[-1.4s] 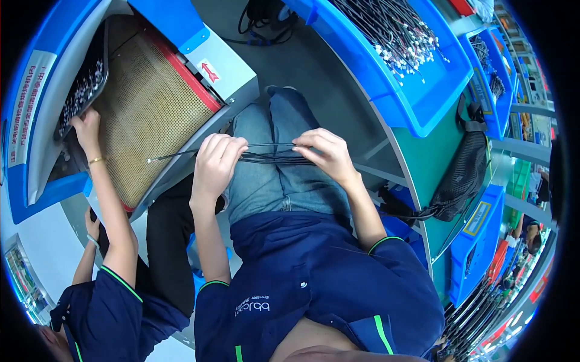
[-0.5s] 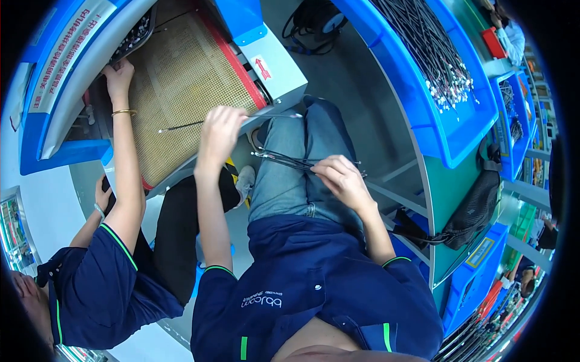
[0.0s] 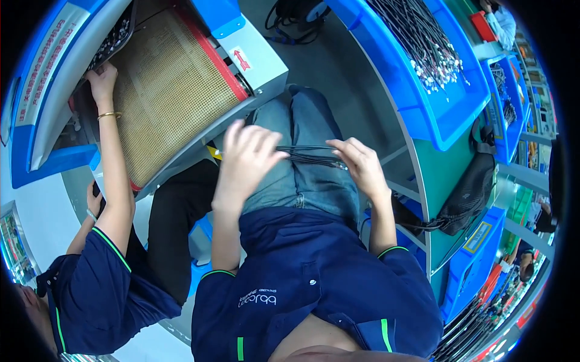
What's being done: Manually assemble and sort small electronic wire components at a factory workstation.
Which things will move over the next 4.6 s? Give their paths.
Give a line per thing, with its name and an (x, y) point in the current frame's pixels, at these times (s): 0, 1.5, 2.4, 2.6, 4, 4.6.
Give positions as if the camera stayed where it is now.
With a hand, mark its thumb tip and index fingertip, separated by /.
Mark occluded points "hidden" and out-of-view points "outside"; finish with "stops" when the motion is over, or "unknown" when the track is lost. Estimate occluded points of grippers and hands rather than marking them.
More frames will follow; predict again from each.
black cable with white connectors: (270, 148) (330, 148) (327, 145) (336, 173) (332, 167) (324, 168)
left hand: (285, 155)/(277, 137) (254, 167)/(255, 164) (264, 169)/(266, 164) (309, 179)/(309, 177) (273, 176)/(273, 172) (251, 177)/(250, 173)
right hand: (334, 152)/(329, 139) (390, 157)/(393, 150) (389, 158)/(392, 152) (353, 180)/(352, 161) (376, 168)/(378, 162) (385, 171)/(387, 164)

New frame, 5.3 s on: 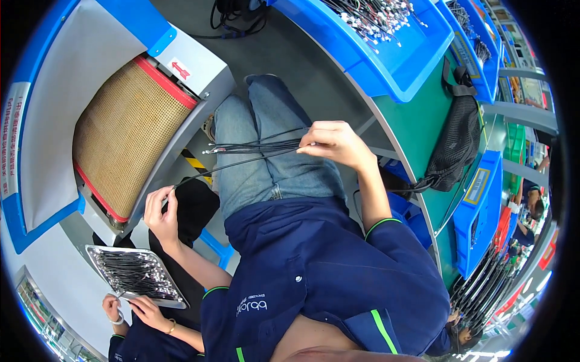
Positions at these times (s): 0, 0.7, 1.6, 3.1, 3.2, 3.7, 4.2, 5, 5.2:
black cable with white connectors: (236, 164) (202, 174) (98, 179) (100, 113) stops
black cable with white connectors: hidden hidden hidden hidden hidden (262, 133) (282, 133) stops
small bundle of black cables: (258, 147) (258, 147) (258, 147) (252, 144) (253, 145) (260, 143) (230, 150) stops
left hand: (171, 189)/(168, 187) (160, 193)/(157, 191) (109, 183)/(106, 182) (206, 145)/(201, 132) (219, 141)/(212, 130) (223, 155)/(222, 151) (229, 161)/(228, 155) stops
right hand: (303, 150)/(304, 144) (287, 157)/(287, 152) (202, 141)/(202, 136) (262, 139)/(264, 135) (264, 140)/(265, 135) (278, 131)/(274, 126) (248, 149)/(244, 145) (242, 160)/(238, 154) (239, 163)/(235, 157)

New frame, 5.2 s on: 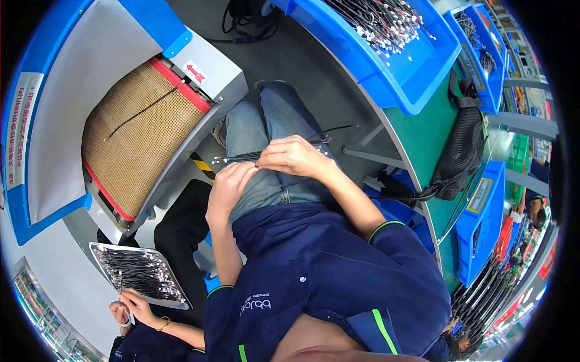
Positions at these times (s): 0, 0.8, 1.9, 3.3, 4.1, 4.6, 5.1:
black cable with white connectors: (306, 139) (294, 146) (256, 147) (233, 164) (153, 132) (155, 122) (155, 122)
small bundle of black cables: (258, 156) (258, 156) (258, 156) (258, 156) (258, 156) (306, 190) (302, 179)
left hand: (255, 170)/(253, 163) (247, 166)/(246, 162) (197, 182)/(194, 180) (170, 195)/(166, 193) (112, 186)/(101, 179) (258, 185)/(257, 170) (257, 185)/(256, 177)
right hand: (265, 168)/(261, 162) (267, 163)/(264, 157) (313, 130)/(313, 127) (287, 154)/(288, 148) (226, 137)/(217, 122) (304, 189)/(302, 183) (303, 174)/(303, 168)

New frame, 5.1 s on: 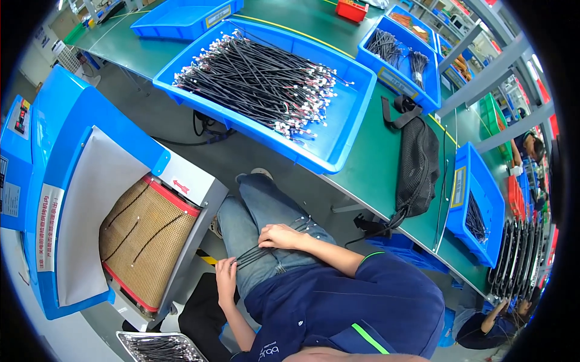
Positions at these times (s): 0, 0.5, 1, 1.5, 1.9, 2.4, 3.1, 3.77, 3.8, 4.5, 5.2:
black cable with white connectors: hidden (271, 231) (307, 241) (306, 237) (288, 226) (266, 219) (252, 223) (263, 223) (262, 223) (259, 232) (251, 236)
small bundle of black cables: (261, 251) (274, 248) (285, 254) (285, 254) (279, 244) (257, 237) stops
left hand: (235, 262)/(233, 257) (238, 261)/(237, 257) (275, 264)/(274, 261) (279, 261)/(277, 260) (266, 256)/(265, 253) (233, 247)/(225, 235) (222, 248)/(218, 240) (234, 250)/(235, 243) (234, 250)/(235, 243) (232, 254)/(229, 251) (229, 256)/(226, 254)
right hand: (260, 247)/(261, 243) (275, 232)/(272, 229) (296, 255)/(292, 252) (300, 247)/(298, 246) (291, 226)/(290, 224) (271, 217)/(270, 214) (260, 220)/(256, 218) (241, 245)/(237, 242) (240, 246)/(236, 243) (237, 252)/(234, 248) (237, 250)/(235, 247)

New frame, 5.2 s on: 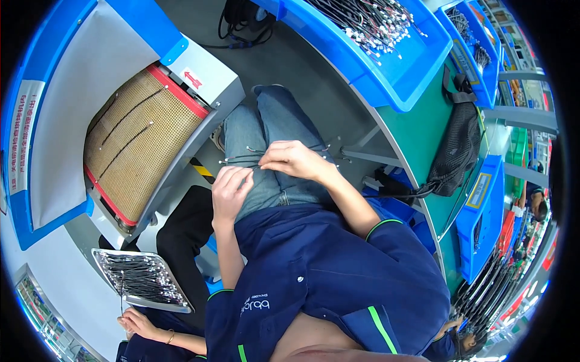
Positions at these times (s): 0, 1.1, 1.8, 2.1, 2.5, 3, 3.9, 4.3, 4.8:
black cable with white connectors: (288, 153) (249, 153) (246, 158) (243, 162) (239, 169) (230, 179) (213, 187) (211, 179) (160, 194)
left hand: (249, 174)/(247, 170) (193, 187)/(190, 185) (190, 191)/(186, 188) (187, 194)/(183, 192) (187, 197)/(183, 195) (185, 201)/(181, 200) (176, 205)/(173, 204) (176, 205)/(172, 203) (157, 206)/(153, 204)
right hand: (265, 168)/(262, 163) (303, 138)/(303, 132) (306, 140)/(302, 133) (301, 142)/(299, 134) (299, 148)/(298, 141) (295, 161)/(297, 152) (287, 162)/(289, 156) (282, 159)/(288, 153) (257, 156)/(259, 151)

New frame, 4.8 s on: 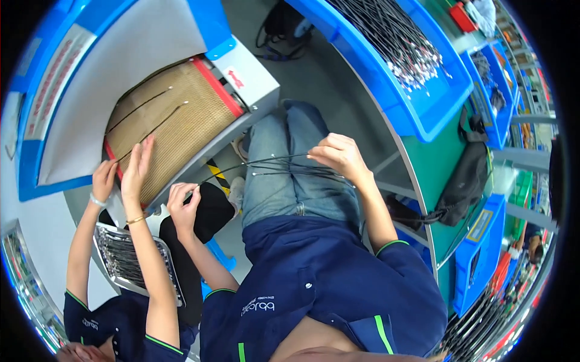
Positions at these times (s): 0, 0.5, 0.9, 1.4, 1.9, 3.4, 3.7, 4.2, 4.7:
black cable with white connectors: (249, 163) (159, 142) (168, 126) (215, 91) stops
black cable with white connectors: hidden hidden hidden hidden hidden (330, 147) (329, 152) (326, 158) (316, 157)
small bundle of black cables: (295, 169) (295, 169) (295, 169) (299, 187) (308, 186) (312, 175) stops
left hand: (196, 187)/(193, 184) (138, 163)/(136, 161) (136, 153)/(132, 149) (203, 162)/(203, 155) (287, 179)/(286, 169) (288, 166)/(286, 164) (288, 169)/(284, 164) (283, 169)/(283, 164) (275, 171)/(274, 167)
right hand: (312, 158)/(316, 153) (232, 123)/(232, 114) (268, 128)/(264, 112) (319, 184)/(316, 180) (319, 187)/(317, 184) (298, 165)/(295, 160) (297, 166)/(295, 161) (299, 167)/(297, 162) (310, 162)/(306, 157)

